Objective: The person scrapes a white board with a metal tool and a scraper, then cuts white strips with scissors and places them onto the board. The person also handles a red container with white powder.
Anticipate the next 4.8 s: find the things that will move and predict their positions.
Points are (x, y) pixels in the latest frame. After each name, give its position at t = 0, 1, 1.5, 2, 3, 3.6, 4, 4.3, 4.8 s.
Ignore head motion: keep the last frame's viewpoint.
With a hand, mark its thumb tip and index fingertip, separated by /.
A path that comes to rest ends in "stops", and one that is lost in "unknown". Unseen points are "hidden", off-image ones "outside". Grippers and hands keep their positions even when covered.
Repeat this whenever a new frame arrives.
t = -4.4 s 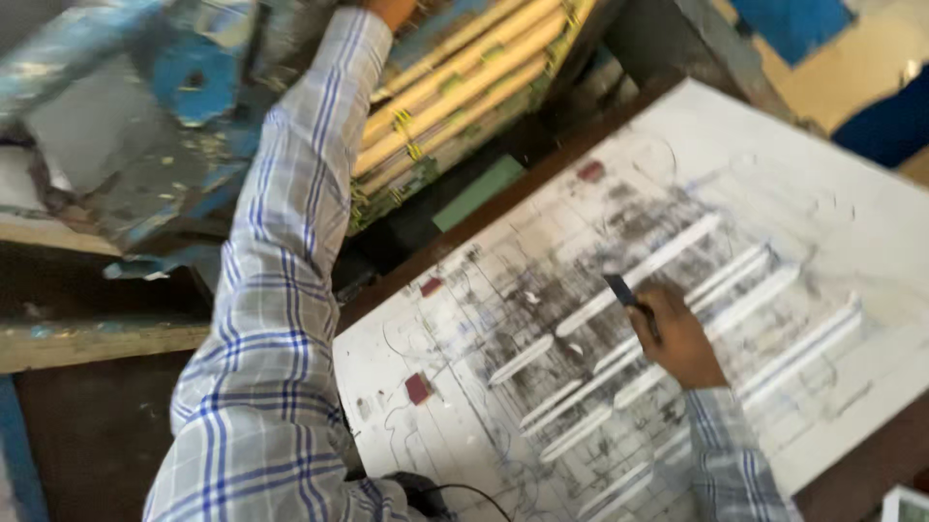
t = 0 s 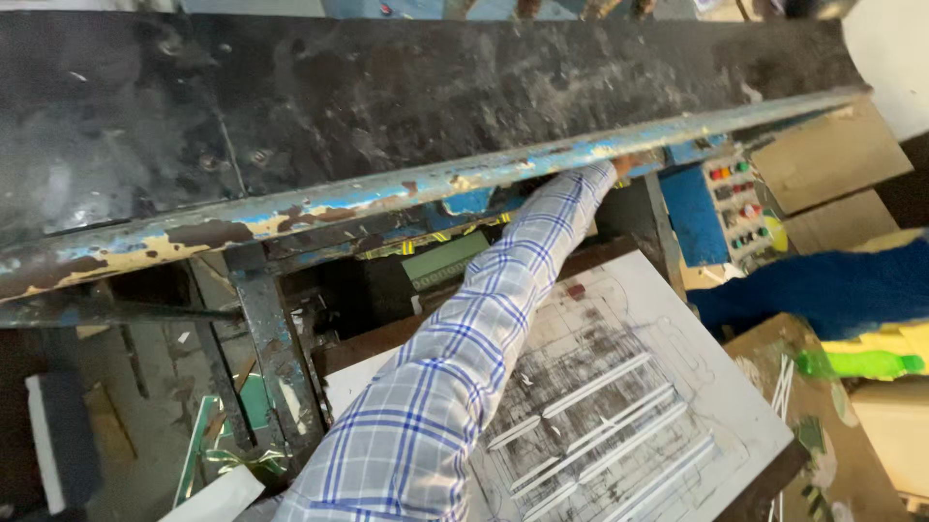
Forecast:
flat dark steel scraper blade: hidden outside outside outside (590, 485) (587, 487) (589, 487) (588, 487) (596, 488)
long metal bolt: hidden hidden hidden hidden (504, 462) (570, 471) (589, 483) (574, 482) (505, 430)
left hand: (624, 137)/(614, 96) (453, 146)/(450, 134) unknown

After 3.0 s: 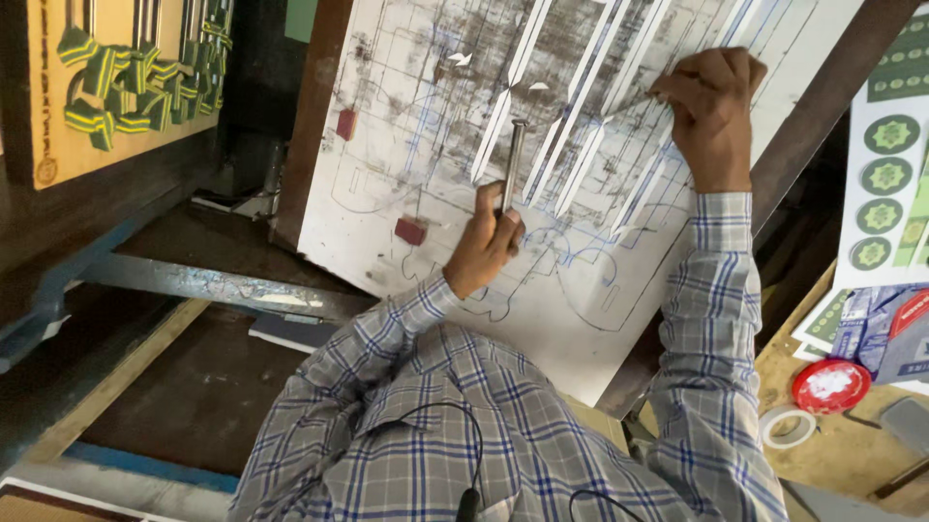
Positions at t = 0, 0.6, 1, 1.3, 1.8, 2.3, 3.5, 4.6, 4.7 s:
flat dark steel scraper blade: (636, 101) (634, 106) (637, 104) (637, 103) (649, 97) (615, 154) (628, 169) (604, 126) (596, 137)
long metal bolt: (511, 171) (580, 126) (606, 126) (600, 127) (476, 148) (465, 157) (431, 140) (437, 130) (436, 129)
left hand: (516, 212)/(512, 191) (569, 179)/(578, 158) (586, 186)/(593, 158) (594, 168)/(603, 161) (491, 190)/(503, 189) (475, 198)/(483, 192) (438, 177)/(447, 185) (443, 168)/(453, 176) (443, 167)/(454, 177)
right hand: (665, 91)/(657, 88) (661, 96)/(654, 97) (660, 93)/(654, 96) (660, 95)/(653, 97) (677, 101)/(677, 103) (625, 179)/(628, 169) (640, 162)/(639, 164) (620, 146)/(617, 117) (618, 149)/(614, 123)

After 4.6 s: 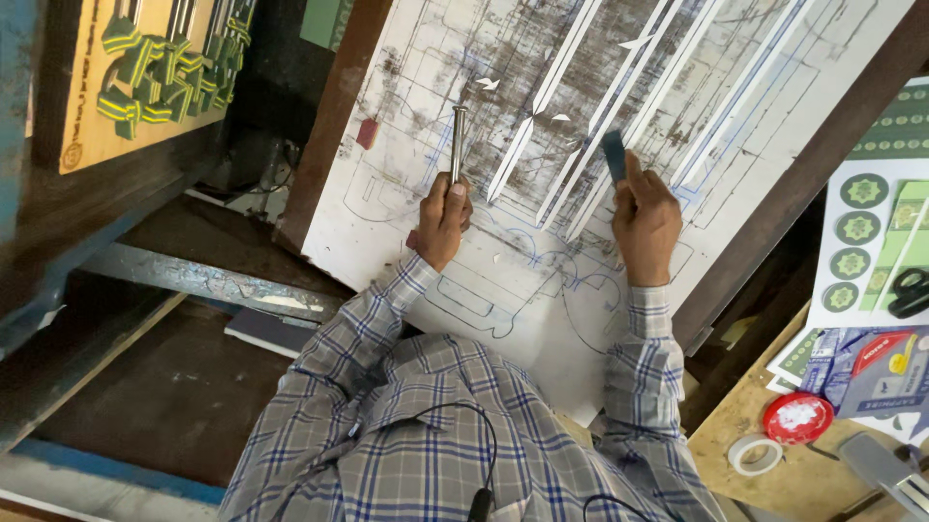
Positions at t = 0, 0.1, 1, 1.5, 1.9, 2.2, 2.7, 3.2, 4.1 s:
flat dark steel scraper blade: (615, 160) (607, 169) (650, 125) (627, 101) (669, 98) (623, 123) (606, 140) (629, 154) (614, 156)
right hand: (629, 179)/(629, 153) (628, 182)/(625, 158) (636, 162)/(629, 137) (606, 137)/(611, 143) (633, 139)/(628, 127) (628, 136)/(636, 112) (648, 130)/(625, 130) (622, 166)/(621, 132) (630, 154)/(608, 139)

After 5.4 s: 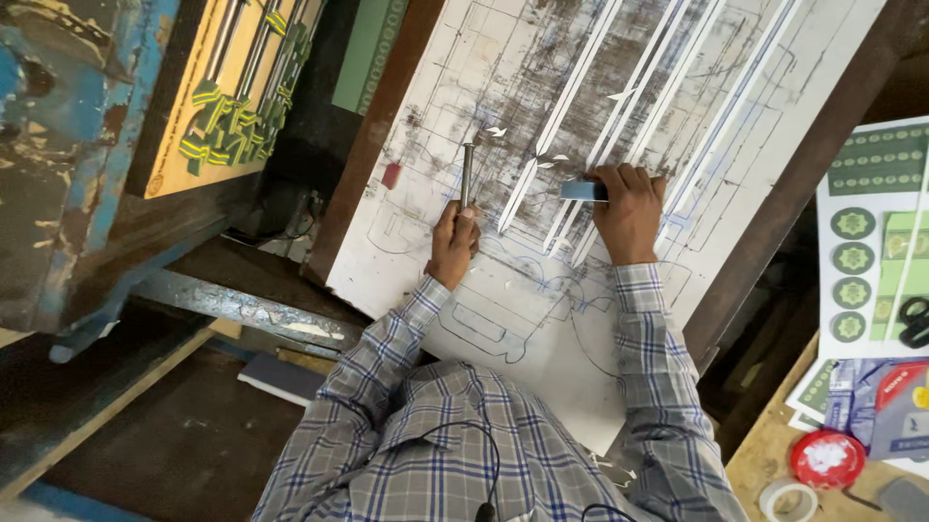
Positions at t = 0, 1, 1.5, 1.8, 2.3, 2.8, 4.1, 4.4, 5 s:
flat dark steel scraper blade: (586, 190) (693, 225) (676, 218) (667, 217) (670, 223) (684, 217) (693, 204) (697, 204) (708, 208)
long metal bolt: (466, 180) (468, 181) (468, 179) (466, 180) (637, 219) (555, 200) hidden hidden hidden
left hand: (470, 209)/(478, 217) (466, 211)/(474, 221) (464, 210)/(474, 219) (466, 212)/(476, 218) (598, 250)/(598, 240) (539, 228)/(544, 237) unknown
right hand: (601, 184)/(595, 175) (707, 234)/(710, 235) (686, 230)/(689, 228) (676, 235)/(681, 229) (676, 236)/(680, 228) (688, 233)/(695, 230) (699, 223)/(702, 220) (703, 223)/(705, 220) (709, 218)/(714, 220)

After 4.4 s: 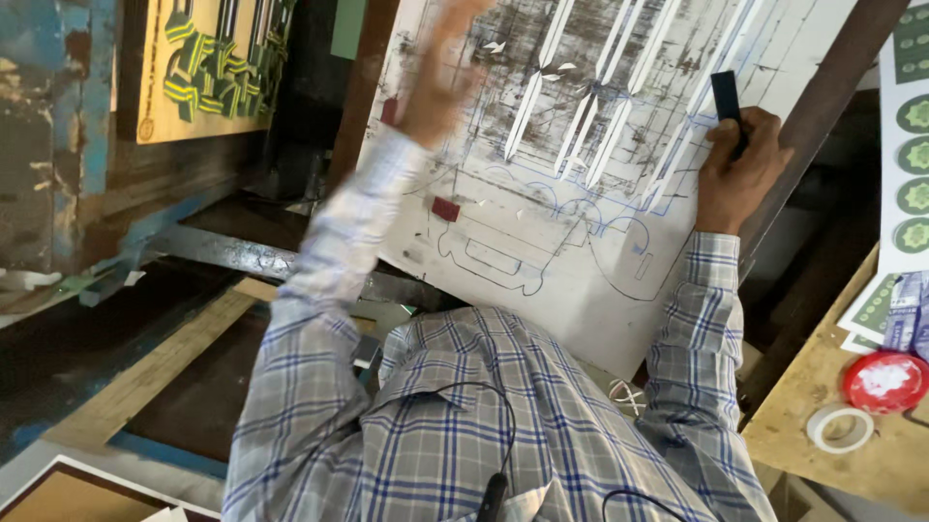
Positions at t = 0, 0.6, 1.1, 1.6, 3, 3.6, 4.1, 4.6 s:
flat dark steel scraper blade: (727, 103) (740, 103) (747, 101) (757, 97) (751, 101) (868, 347) (896, 306) outside
left hand: (496, 49)/outside (635, 18)/outside (597, 227)/(639, 174) (547, 56)/outside (561, 211)/(575, 185) (565, 196)/(562, 151) (561, 185)/(552, 145) (545, 174)/(502, 144)
right hand: (734, 125)/(737, 119) (740, 115)/(746, 117) (741, 119)/(743, 127) (758, 111)/(756, 111) (732, 115)/(749, 91) (832, 338)/(854, 324) (848, 309)/(884, 292) outside

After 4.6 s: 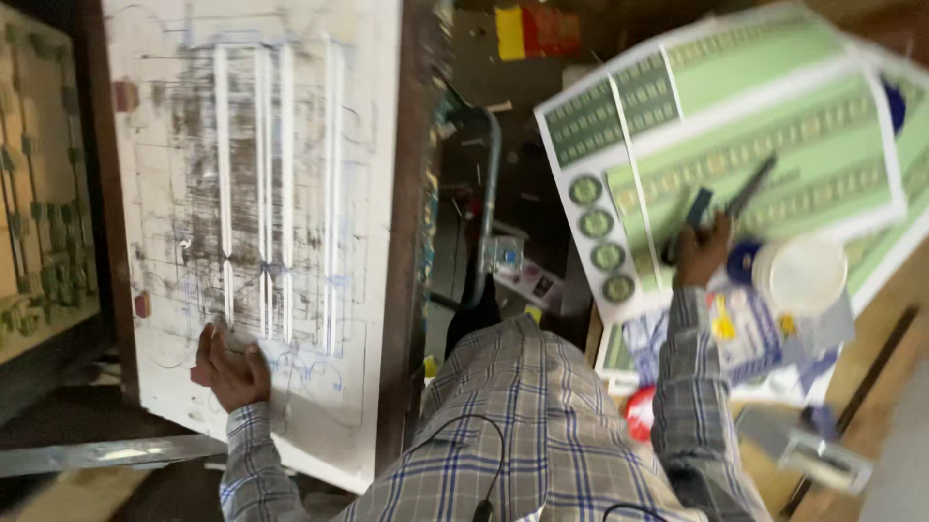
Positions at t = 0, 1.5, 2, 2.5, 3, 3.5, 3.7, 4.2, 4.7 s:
flat dark steel scraper blade: (698, 210) (680, 188) hidden hidden hidden hidden hidden hidden hidden
thin white strip: (634, 167) (655, 53) (286, 163) (282, 293) (312, 272) (314, 263) (316, 264) (321, 260) (329, 257)
left hand: (252, 339)/(214, 322) (421, 180)/(392, 121) (373, 170)/(338, 158) (345, 259)/(341, 249) (296, 272)/(291, 268) (303, 248)/(298, 255) (304, 251)/(296, 256) (310, 252)/(303, 250) (316, 260)/(312, 259)
right hand: (687, 213)/(725, 188) (646, 135)/(653, 123) (362, 135)/(319, 100) (384, 224)/(370, 218) (337, 258)/(321, 257) (354, 253)/(329, 267) (354, 251)/(326, 265) (359, 256)/(332, 268) (360, 254)/(334, 269)

